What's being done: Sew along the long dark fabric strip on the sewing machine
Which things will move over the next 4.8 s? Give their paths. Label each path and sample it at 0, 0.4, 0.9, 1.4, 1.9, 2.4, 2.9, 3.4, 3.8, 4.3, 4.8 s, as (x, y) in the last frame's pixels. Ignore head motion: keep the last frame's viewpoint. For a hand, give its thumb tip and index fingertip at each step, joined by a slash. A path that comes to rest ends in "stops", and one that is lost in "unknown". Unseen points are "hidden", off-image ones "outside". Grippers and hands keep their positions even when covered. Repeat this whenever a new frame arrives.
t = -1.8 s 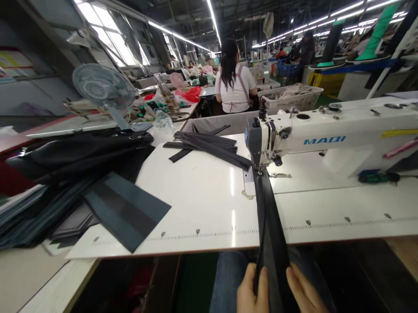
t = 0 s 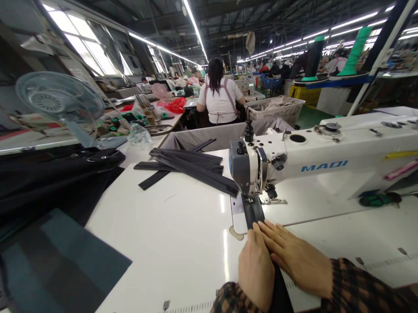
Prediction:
long dark folded fabric strip: (269, 252) (267, 243) (266, 243) (268, 238) (259, 225) (260, 228) (258, 221) (256, 209) (255, 203) (254, 210) (254, 207)
left hand: (257, 250)/(257, 227) (256, 248)/(255, 226) (256, 247)/(257, 226) (256, 229)/(255, 213) (256, 255)/(256, 232) (260, 258)/(258, 231) (263, 253)/(261, 230) (257, 229)/(254, 211) (257, 223)/(257, 207) (257, 242)/(255, 222) (256, 227)/(255, 212)
right hand: (274, 255)/(258, 233) (273, 241)/(263, 220) (272, 243)/(257, 226) (268, 235)/(255, 217) (270, 251)/(259, 231) (280, 255)/(266, 232) (278, 256)/(262, 237) (273, 248)/(260, 231) (268, 238)/(256, 217) (273, 247)/(259, 230) (272, 237)/(261, 216)

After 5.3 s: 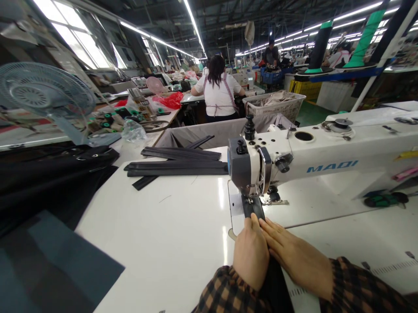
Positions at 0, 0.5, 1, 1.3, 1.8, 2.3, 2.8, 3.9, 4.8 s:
left hand: (258, 235)/(259, 218) (257, 229)/(256, 211) (256, 236)/(257, 216) (258, 244)/(263, 238) (265, 249)/(267, 238) (258, 237)/(262, 231) (254, 238)/(260, 236) (250, 234)/(258, 225) (245, 222)/(254, 215)
right hand: (272, 249)/(256, 231) (270, 239)/(255, 222) (271, 250)/(258, 227) (279, 254)/(261, 235) (273, 252)/(267, 251) (269, 236)/(262, 236) (267, 236)/(260, 235) (264, 230)/(258, 231) (266, 220)/(255, 217)

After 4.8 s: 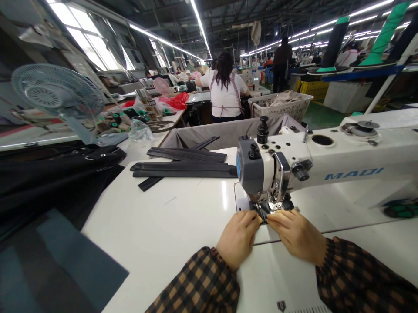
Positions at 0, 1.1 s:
long dark folded fabric strip: (261, 210) (257, 202)
left hand: (255, 229)/(265, 222) (248, 219)/(259, 208)
right hand: (279, 228)/(266, 224) (278, 223)/(264, 215)

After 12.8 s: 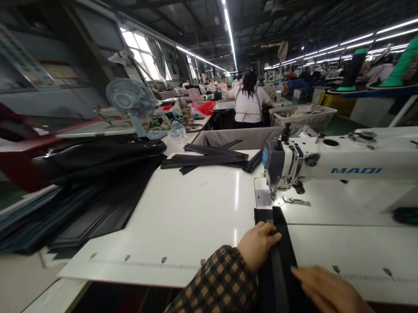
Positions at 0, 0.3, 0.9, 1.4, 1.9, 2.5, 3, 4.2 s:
dark fabric strip with center band: (277, 261) (287, 250) (287, 240) (286, 241) (290, 244) (291, 243) (289, 236) (288, 227)
left hand: (274, 244)/(284, 238) (285, 238)/(290, 234) (284, 230)/(288, 227) (275, 230)/(274, 213) (275, 235)/(276, 217) (278, 229)/(278, 210) (277, 222)/(276, 205) (277, 208)/(275, 196)

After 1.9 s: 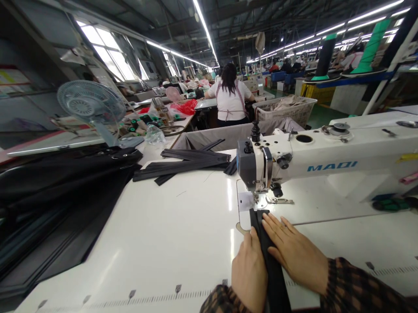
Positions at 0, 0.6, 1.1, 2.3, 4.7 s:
dark fabric strip with center band: (270, 261) (271, 260) (269, 250) (269, 240) (277, 263)
left hand: (254, 253)/(256, 229) (258, 244)/(258, 220) (256, 236)/(256, 214) (257, 219)/(255, 204) (266, 249)/(261, 231)
right hand: (272, 248)/(261, 225) (273, 247)/(260, 223) (270, 237)/(256, 215) (267, 223)/(256, 207) (310, 281)/(299, 266)

